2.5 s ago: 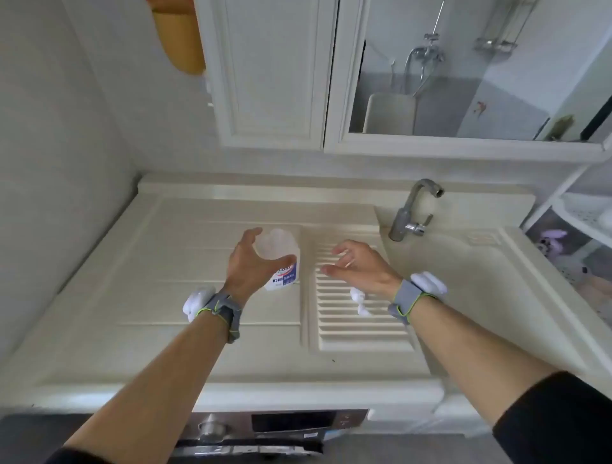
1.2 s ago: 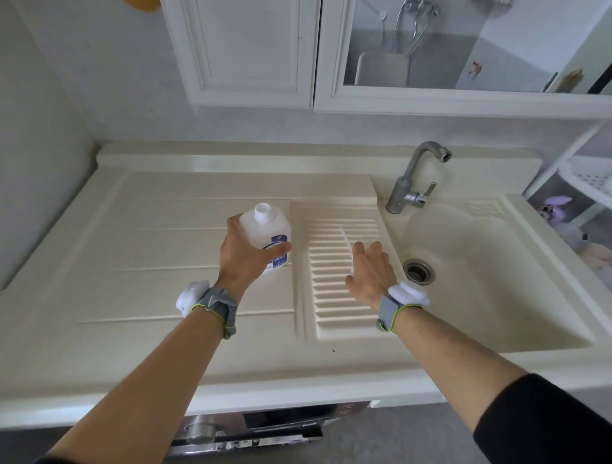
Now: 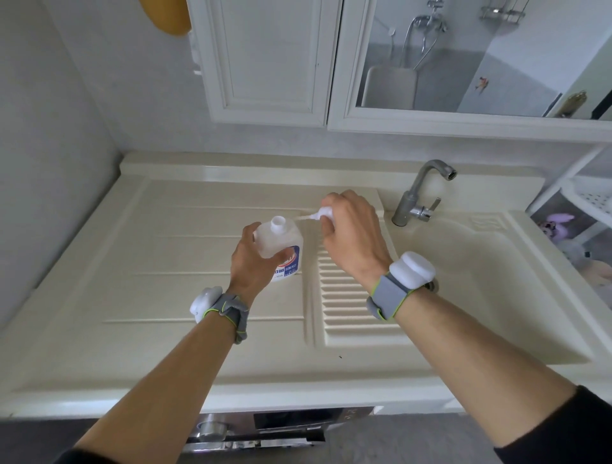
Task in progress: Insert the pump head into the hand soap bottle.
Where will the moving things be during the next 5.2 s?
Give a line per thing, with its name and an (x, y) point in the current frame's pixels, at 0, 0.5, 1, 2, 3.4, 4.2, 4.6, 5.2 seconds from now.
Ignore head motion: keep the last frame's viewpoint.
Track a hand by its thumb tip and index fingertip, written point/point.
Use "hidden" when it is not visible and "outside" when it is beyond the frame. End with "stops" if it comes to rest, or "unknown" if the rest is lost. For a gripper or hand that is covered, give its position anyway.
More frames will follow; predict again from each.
white pump head with tube: (324, 213) (317, 190) (314, 199) (289, 197) (281, 205) (270, 216) (274, 215) (279, 213)
right hand: (330, 215)/(323, 215) (335, 206)/(318, 184) (336, 216)/(318, 199) (306, 203)/(294, 196) (290, 206)/(286, 200) (279, 217)/(274, 212) (267, 213)/(275, 204) (278, 236)/(278, 218)

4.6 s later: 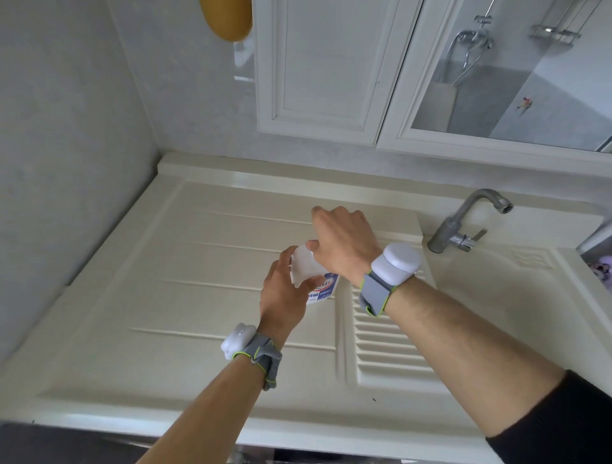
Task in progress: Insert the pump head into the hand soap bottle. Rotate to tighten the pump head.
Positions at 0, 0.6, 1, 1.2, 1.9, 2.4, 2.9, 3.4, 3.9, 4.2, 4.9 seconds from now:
right hand: (311, 236)/(321, 228) (320, 261)/(320, 241) (310, 246)/(327, 248) (307, 252)/(333, 250) (317, 251)/(318, 237) (323, 257)/(326, 235) (309, 256)/(321, 241) (319, 257)/(311, 237) (309, 247)/(320, 235) (325, 257)/(333, 233) (307, 251)/(323, 239)

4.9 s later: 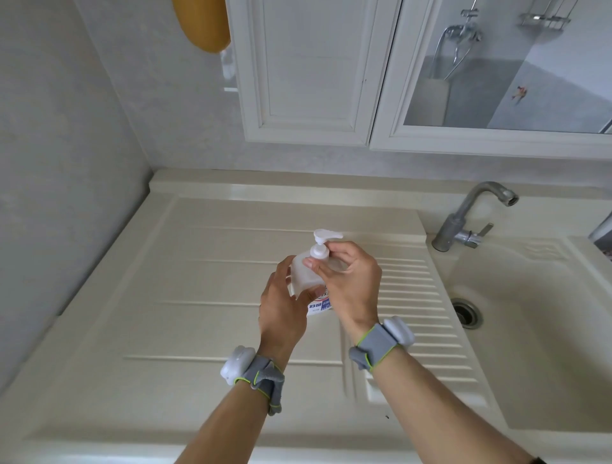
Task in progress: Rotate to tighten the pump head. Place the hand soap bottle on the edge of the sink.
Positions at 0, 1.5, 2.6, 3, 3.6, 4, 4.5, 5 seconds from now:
translucent hand soap bottle: (314, 283) (316, 284) (312, 284) (317, 284) (320, 282) (328, 274) (353, 230) (354, 206)
white pump head with tube: (321, 243) (319, 246) (319, 248) (323, 246) (324, 248) (331, 239) (355, 199) (358, 177)
left hand: (321, 285)/(298, 256) (320, 286)/(298, 256) (308, 290)/(299, 259) (318, 289)/(302, 258) (328, 295)/(307, 269) (330, 282)/(319, 263) (355, 234)/(343, 224) (355, 208)/(343, 199)
right hand: (304, 262)/(320, 248) (316, 262)/(306, 248) (311, 261)/(310, 245) (313, 260)/(314, 247) (323, 293)/(347, 261) (330, 284)/(340, 254) (353, 239)/(362, 214) (355, 211)/(361, 193)

